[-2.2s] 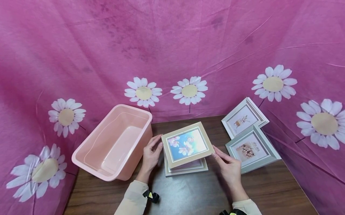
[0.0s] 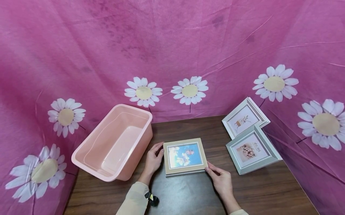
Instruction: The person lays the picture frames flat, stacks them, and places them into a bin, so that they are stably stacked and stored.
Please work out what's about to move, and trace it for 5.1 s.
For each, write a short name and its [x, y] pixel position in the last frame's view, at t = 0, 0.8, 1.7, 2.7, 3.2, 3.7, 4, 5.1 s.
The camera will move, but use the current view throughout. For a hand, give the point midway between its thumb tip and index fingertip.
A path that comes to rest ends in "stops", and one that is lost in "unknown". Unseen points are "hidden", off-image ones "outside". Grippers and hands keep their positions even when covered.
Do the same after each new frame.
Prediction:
left hand: [166, 147] [166, 147] [167, 146] [181, 145] [189, 145] [196, 146] [200, 147] [211, 147]
right hand: [211, 167] [211, 166] [223, 161] [249, 155] [264, 154] [284, 156] [293, 158] [285, 157]

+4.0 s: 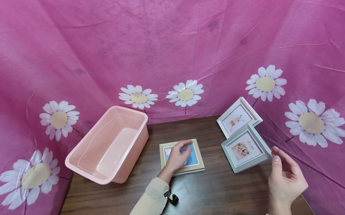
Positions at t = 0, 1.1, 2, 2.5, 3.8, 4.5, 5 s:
pale green picture frame with bouquet picture: [245, 148] [245, 148] [244, 149] [243, 148] [226, 145] [218, 145] [213, 148]
left hand: [196, 146] [206, 147] [202, 147] [200, 146] [199, 143] [196, 142] [194, 143]
right hand: [284, 154] [277, 154] [277, 153] [278, 152] [264, 143] [256, 141] [250, 141]

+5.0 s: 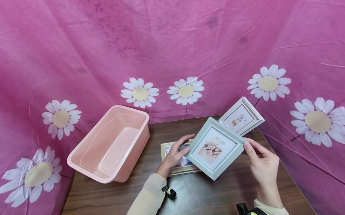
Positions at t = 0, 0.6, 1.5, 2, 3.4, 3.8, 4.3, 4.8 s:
pale green picture frame with bouquet picture: [215, 148] [211, 150] [209, 150] [211, 148] [197, 147] [193, 147] [188, 148] [186, 150]
left hand: [195, 143] [192, 145] [189, 148] [186, 153] [171, 150] [167, 148] [163, 146] [162, 145]
right hand: [251, 142] [248, 142] [246, 141] [247, 141] [234, 144] [230, 148] [224, 152] [220, 157]

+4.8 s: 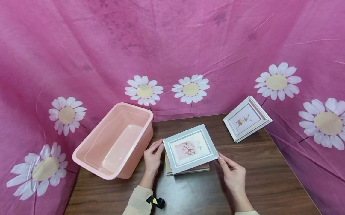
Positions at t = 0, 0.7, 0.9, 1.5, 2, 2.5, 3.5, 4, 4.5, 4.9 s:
right hand: [224, 157] [218, 160] [217, 161] [214, 164] [214, 164] [214, 164] [213, 164] [213, 164] [214, 164] [219, 161]

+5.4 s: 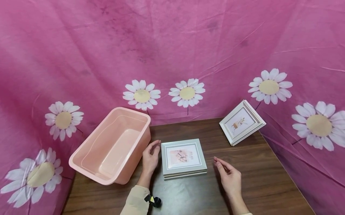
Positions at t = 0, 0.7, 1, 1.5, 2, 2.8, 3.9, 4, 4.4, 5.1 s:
white picture frame with deer picture: [240, 122] [240, 122] [240, 122] [240, 122] [240, 122] [240, 122] [241, 127] [241, 128] [242, 129] [239, 133]
left hand: [162, 145] [167, 143] [170, 141] [177, 141] [184, 140] [195, 141] [200, 145] [200, 144] [200, 143] [201, 139]
right hand: [221, 162] [236, 151] [242, 146] [256, 140] [263, 135] [270, 128] [266, 133] [266, 133] [269, 135] [270, 137]

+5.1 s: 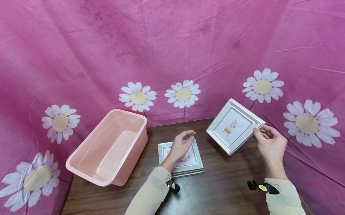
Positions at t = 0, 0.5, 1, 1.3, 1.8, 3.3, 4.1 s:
white picture frame with deer picture: [233, 127] [228, 129] [224, 131] [223, 133] [221, 136] [218, 138] [218, 137]
left hand: [198, 135] [199, 133] [200, 132] [201, 131] [200, 132] [197, 136] [193, 147]
right hand: [263, 128] [260, 129] [256, 130] [255, 131] [254, 133] stops

